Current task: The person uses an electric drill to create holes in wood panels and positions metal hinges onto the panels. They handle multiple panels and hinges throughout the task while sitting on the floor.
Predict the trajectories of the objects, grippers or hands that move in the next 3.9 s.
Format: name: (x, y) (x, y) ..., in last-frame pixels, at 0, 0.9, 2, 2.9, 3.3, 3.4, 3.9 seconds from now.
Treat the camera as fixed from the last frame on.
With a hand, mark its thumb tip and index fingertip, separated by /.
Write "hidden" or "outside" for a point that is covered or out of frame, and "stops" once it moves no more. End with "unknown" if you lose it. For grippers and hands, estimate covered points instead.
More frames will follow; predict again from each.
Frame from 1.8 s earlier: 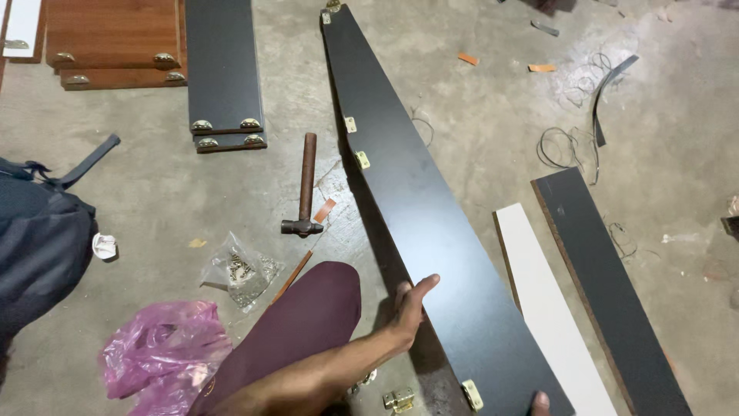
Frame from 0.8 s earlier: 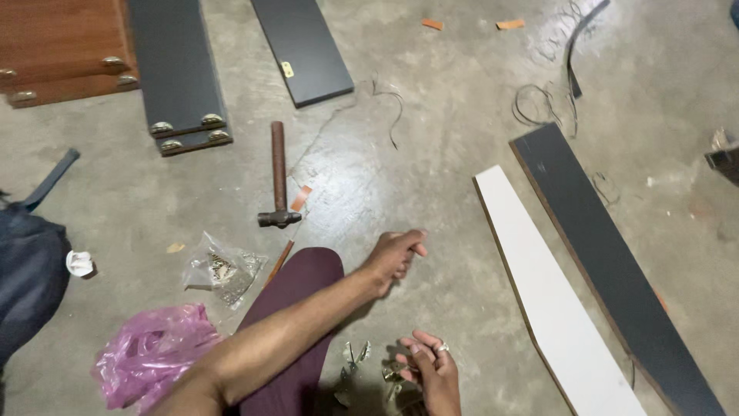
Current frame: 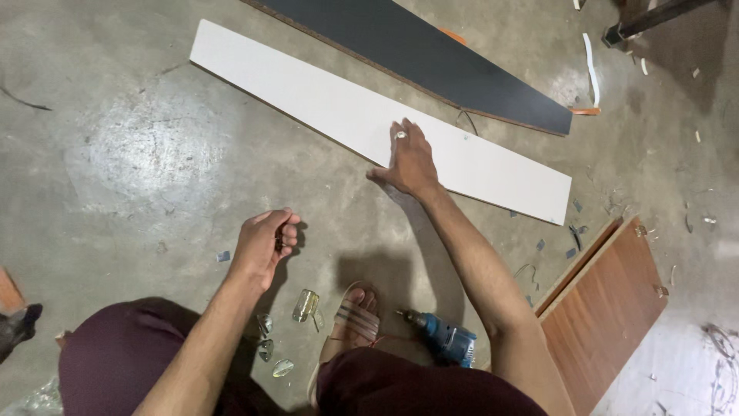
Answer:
tapered panel with white and grey faces: (381, 125) (610, 141) (358, 209) (381, 202) (386, 195) stops
blue electric drill: (447, 337) (447, 337) (447, 337) (424, 313) (380, 304) (378, 301) (363, 303)
handful of small screws: (279, 240) hidden hidden hidden (289, 274) (286, 276) (282, 281)
left hand: (286, 211)/(296, 221) (296, 213)/(303, 225) (296, 242)/(293, 262) (213, 214)/(215, 218) (284, 255)/(285, 253) (287, 252)/(295, 255) (276, 253)/(290, 260)
right hand: (370, 177)/(397, 125) (614, 95)/(712, 49) (535, 308)/(529, 308) (462, 330)/(447, 331) (419, 324)/(433, 311) (417, 322)/(443, 306) (413, 325)/(442, 304)

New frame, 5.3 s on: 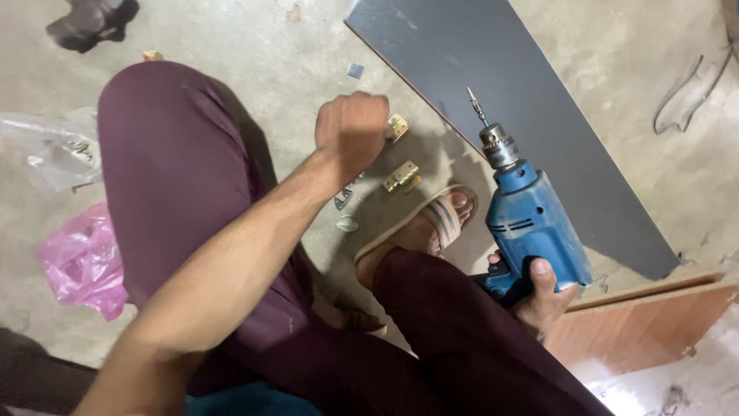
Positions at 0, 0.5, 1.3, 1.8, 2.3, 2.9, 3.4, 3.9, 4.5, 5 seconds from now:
blue electric drill: (531, 225) (545, 194) (513, 149) (492, 131) (486, 109) (458, 111) (432, 115) (483, 125) (513, 145) (520, 146)
brass hinge: (396, 127) (389, 110) (389, 79) (387, 76) (377, 75) (377, 75) (377, 76) (349, 71) stops
left hand: (390, 124)/(374, 121) (374, 112)/(374, 116) (369, 75)/(370, 74) (364, 75)/(370, 72) (358, 71)/(360, 70) (362, 77)/(366, 74) (367, 69)/(367, 75) (348, 91)/(341, 73) (359, 85)/(377, 94) (365, 82)/(397, 88)
right hand: (543, 262)/(549, 236) (537, 222)/(588, 206) (489, 190)/(528, 156) (466, 175)/(505, 126) (457, 158)/(486, 120) (434, 152)/(461, 115) (398, 138)/(424, 129) (460, 169)/(519, 119) (473, 182)/(557, 140) (483, 185)/(570, 142)

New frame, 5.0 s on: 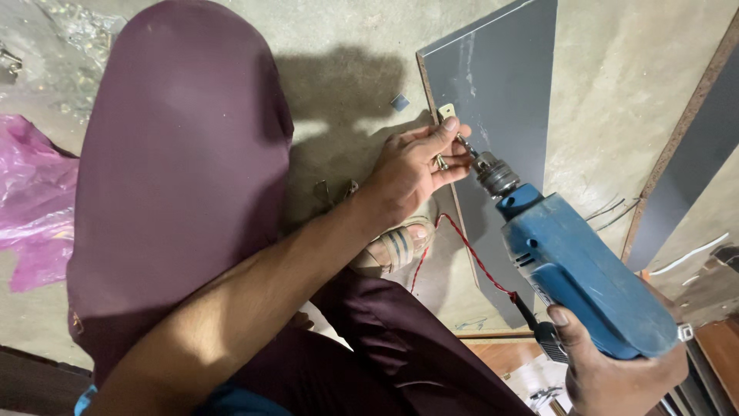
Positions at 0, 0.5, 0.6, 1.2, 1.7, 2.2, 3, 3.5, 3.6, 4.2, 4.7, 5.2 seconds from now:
blue electric drill: (580, 268) (557, 239) (559, 236) (558, 237) (548, 229) (558, 244) (551, 287) (531, 291) (527, 292) (531, 294) (524, 297) (522, 302)
brass hinge: (391, 202) (391, 202) (391, 202) (391, 202) (391, 202) (391, 202) (391, 202) (391, 202) (391, 202) (391, 202) (416, 189) (425, 181)
left hand: (447, 124)/(469, 138) (453, 131)/(476, 132) (453, 132)/(477, 134) (446, 159)/(468, 162) (431, 126)/(447, 142) (529, 225)/(509, 230) outside/(459, 4) (506, 146)/(498, 145) (508, 159)/(500, 161) (516, 164)/(508, 169) (442, 199)/(452, 186) (429, 200)/(442, 178)
right hand: (554, 302)/(623, 288) (527, 279)/(605, 247) (530, 275)/(604, 245) (521, 277)/(576, 248) (518, 279)/(583, 256) (527, 308)/(602, 266) (545, 321)/(572, 312) (525, 314)/(529, 303) (522, 315)/(526, 304) (528, 322)/(523, 304) (514, 321)/(536, 317) (501, 319)/(555, 327)

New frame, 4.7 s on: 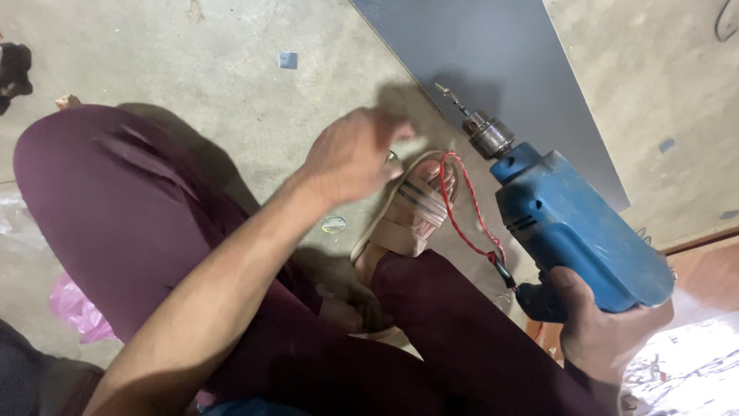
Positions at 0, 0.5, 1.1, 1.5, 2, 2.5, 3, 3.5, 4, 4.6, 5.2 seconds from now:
blue electric drill: (577, 229) (589, 236) (599, 234) (579, 226) (567, 205) (567, 206) (575, 203) (558, 198) (557, 197) (555, 192) (546, 195)
brass hinge: (391, 159) (407, 145) (434, 101) (432, 98) (436, 101) (436, 103) (433, 104) (432, 109) (430, 108) (429, 109) (421, 108)
left hand: (401, 160)/(409, 138) (397, 166)/(403, 134) (415, 97)/(419, 98) (406, 92)/(412, 91) (410, 97)/(415, 87) (413, 94)/(415, 89) (405, 90)/(410, 85) (407, 93)/(410, 92) (403, 89)/(409, 85) (400, 96)/(406, 90) (396, 97)/(397, 94)
right hand: (558, 270)/(627, 249) (563, 271)/(668, 255) (567, 267)/(620, 249) (549, 275)/(581, 256) (544, 258)/(583, 216) (544, 262)/(590, 215) (545, 254)/(597, 211) (522, 245)/(578, 194) (528, 237)/(565, 210) (525, 242)/(563, 204) (517, 253)/(553, 209)

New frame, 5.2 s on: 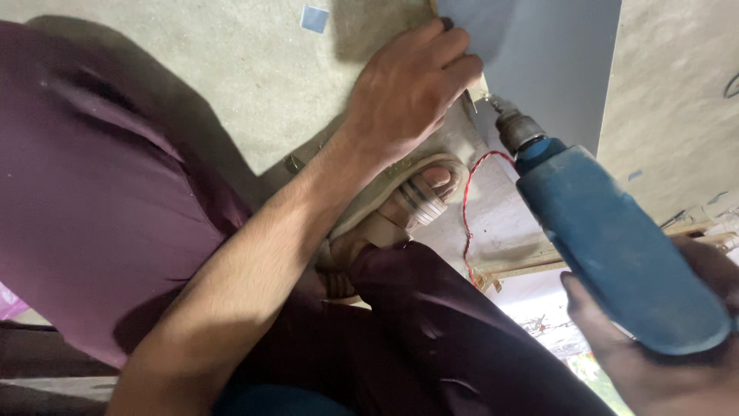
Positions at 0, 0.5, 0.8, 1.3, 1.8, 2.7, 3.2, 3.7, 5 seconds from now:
blue electric drill: (614, 240) (616, 246) (618, 249) (607, 247) (617, 230) (635, 236) (595, 245) (587, 249) (597, 262)
brass hinge: (476, 89) (478, 88) (480, 89) (475, 88) (481, 93) (482, 100) (466, 88) (448, 95) (460, 87)
left hand: (461, 73)/(468, 71) (457, 75)/(466, 74) (467, 77)/(467, 74) (454, 75)/(467, 71) (454, 80)/(477, 73) (464, 103)/(450, 117) (452, 93)/(446, 106) (423, 91)/(438, 73) (466, 108)/(472, 67)
right hand: (568, 294)/(615, 256) (577, 298)/(630, 263) (578, 304)/(621, 270) (565, 302)/(617, 271) (583, 283)/(658, 275) (601, 270)/(681, 260) (579, 283)/(615, 263) (567, 283)/(606, 265) (578, 307)/(618, 277)

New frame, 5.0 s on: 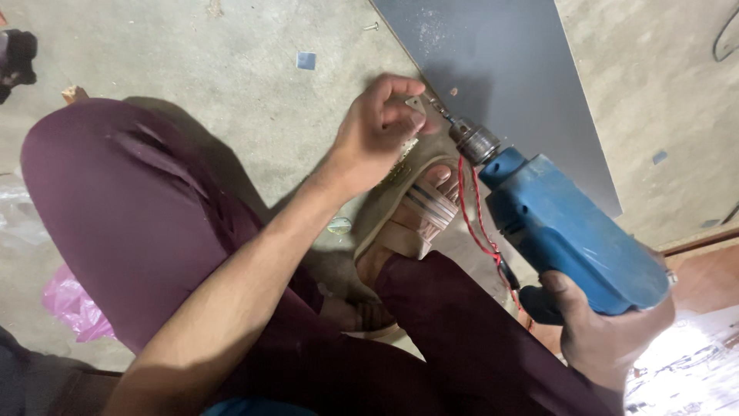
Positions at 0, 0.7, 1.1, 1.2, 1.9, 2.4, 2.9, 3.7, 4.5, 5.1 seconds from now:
blue electric drill: (568, 231) (616, 234) (594, 218) (592, 215) (545, 196) (548, 177) (590, 203) (597, 203) (493, 159) (487, 135)
brass hinge: (415, 107) (432, 88) (432, 93) (429, 92) (421, 87) (417, 84) (409, 89) (394, 100) stops
left hand: (420, 121)/(422, 92) (416, 88)/(425, 90) (414, 93)/(424, 87) (417, 89)/(423, 85) (420, 89)/(418, 88) (412, 82)/(417, 82) (398, 65)/(401, 75) (435, 93)/(442, 105) (605, 310)/(599, 228) (586, 261)/(564, 176)
right hand: (551, 273)/(603, 246) (583, 281)/(615, 254) (559, 270)/(600, 248) (553, 270)/(596, 251) (514, 254)/(552, 219) (522, 223)/(558, 194) (556, 256)/(594, 222) (562, 247)/(607, 220) (515, 227)/(568, 182) (523, 213)/(587, 178)

